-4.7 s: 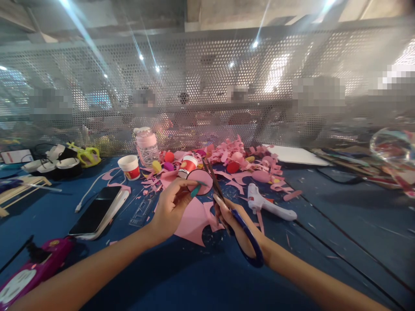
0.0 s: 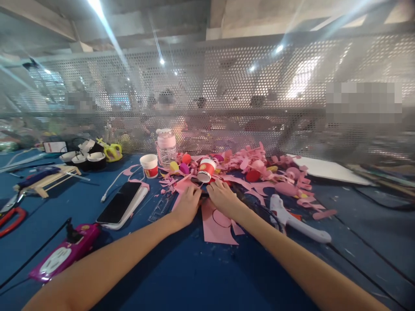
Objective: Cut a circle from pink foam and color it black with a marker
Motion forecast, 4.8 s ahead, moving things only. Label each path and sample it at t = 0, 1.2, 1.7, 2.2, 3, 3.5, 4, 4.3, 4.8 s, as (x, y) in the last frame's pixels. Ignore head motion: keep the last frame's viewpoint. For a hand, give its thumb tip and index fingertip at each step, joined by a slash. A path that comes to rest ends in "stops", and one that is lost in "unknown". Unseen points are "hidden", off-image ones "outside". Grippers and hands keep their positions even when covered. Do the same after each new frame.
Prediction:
pink foam circle: (222, 217) (222, 217) (222, 217) (221, 218) (216, 223) stops
white marker pen: hidden hidden (225, 220) (268, 216) (254, 210) (237, 214) (232, 215) stops
left hand: (199, 199)/(204, 191) (202, 199)/(205, 204) (204, 208)/(203, 213) (222, 228)/(219, 210) (239, 294)/(231, 237) (234, 294)/(227, 244) stops
right hand: (211, 192)/(209, 191) (215, 205)/(213, 206) (250, 230)/(237, 225) (265, 221)/(264, 199) (241, 195)/(239, 207) (225, 204)/(230, 219) (220, 207)/(228, 220) stops

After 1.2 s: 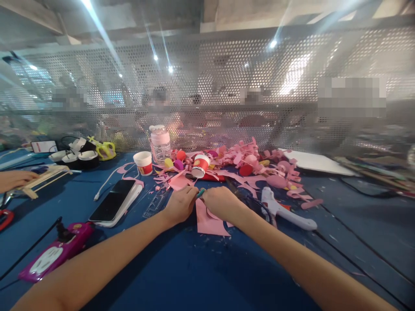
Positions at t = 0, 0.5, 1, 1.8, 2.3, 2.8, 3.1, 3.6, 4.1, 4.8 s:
white marker pen: hidden (219, 213) (259, 207) (246, 202) (230, 207) (225, 208) stops
left hand: (196, 194)/(199, 198) (197, 202)/(197, 207) (215, 221)/(212, 203) (232, 281)/(224, 229) (226, 282)/(221, 236) (228, 281)/(219, 239) (228, 281)/(219, 237) (227, 281)/(220, 237) (227, 280)/(221, 234) (228, 280)/(222, 232)
right hand: (209, 199)/(207, 201) (242, 222)/(230, 218) (256, 212)/(256, 191) (234, 188)/(232, 200) (218, 197)/(224, 211) (213, 200)/(221, 213) stops

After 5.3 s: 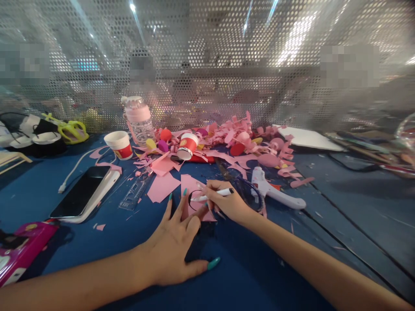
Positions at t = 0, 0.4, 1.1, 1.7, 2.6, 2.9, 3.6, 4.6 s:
left hand: (214, 266)/(206, 220) (213, 268)/(206, 221) (212, 267)/(209, 212) (214, 266)/(211, 211) (215, 267)/(211, 214) (215, 266)/(210, 213) (213, 267)/(211, 211) (213, 265)/(211, 208)

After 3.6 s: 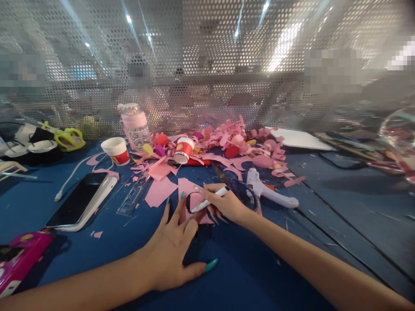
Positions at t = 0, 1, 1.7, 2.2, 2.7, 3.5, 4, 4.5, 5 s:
white marker pen: (210, 200) (212, 193) (211, 197) (211, 198) (211, 195) (212, 192) (213, 190) (212, 197) (212, 198)
left hand: (211, 269)/(207, 214) (210, 267)/(208, 211) (209, 271)/(205, 222) (210, 270)/(206, 222) (210, 270)/(206, 219) (210, 271)/(206, 219) (211, 269)/(206, 219) (210, 269)/(204, 221) (210, 270)/(205, 223)
right hand: (197, 189)/(205, 204) (199, 183)/(210, 198) (199, 186)/(205, 201) (199, 185)/(207, 200) (199, 182)/(205, 197) (200, 181)/(207, 195) (203, 178)/(207, 193) (200, 183)/(207, 199) (200, 184)/(207, 200)

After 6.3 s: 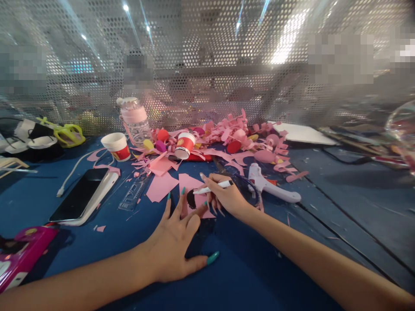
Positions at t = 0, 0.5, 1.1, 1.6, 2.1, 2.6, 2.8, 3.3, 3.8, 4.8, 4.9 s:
left hand: (211, 264)/(205, 219) (211, 261)/(205, 221) (210, 262)/(207, 219) (210, 262)/(208, 215) (210, 260)/(208, 215) (209, 260)/(207, 215) (209, 259)/(204, 220) (209, 260)/(208, 212) (209, 260)/(208, 217) (211, 260)/(208, 213) (211, 260)/(209, 212)

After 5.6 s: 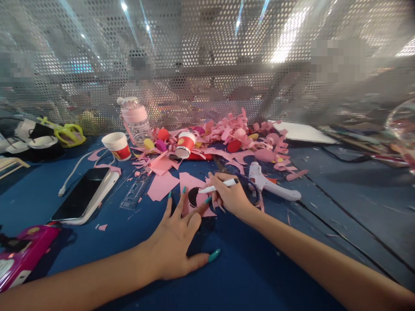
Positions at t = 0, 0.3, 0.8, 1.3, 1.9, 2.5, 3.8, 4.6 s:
pink foam circle: (198, 197) (198, 197) (198, 197) (198, 197) (196, 197) (198, 201) (201, 221) (200, 220)
white marker pen: (219, 187) (218, 188) (220, 186) (219, 189) (223, 181) (229, 180) (233, 180) (227, 209)
left hand: (212, 258)/(209, 213) (212, 258)/(209, 213) (212, 260)/(208, 217) (212, 259)/(208, 215) (211, 259)/(205, 224) (206, 266)/(201, 235) (186, 248)/(183, 231) (176, 234)/(181, 226)
right hand: (207, 173)/(212, 191) (207, 174)/(212, 193) (208, 175)/(213, 193) (208, 174)/(212, 193) (207, 175)/(222, 185) (213, 170)/(226, 182) (221, 170)/(226, 184) (208, 202)/(222, 215)

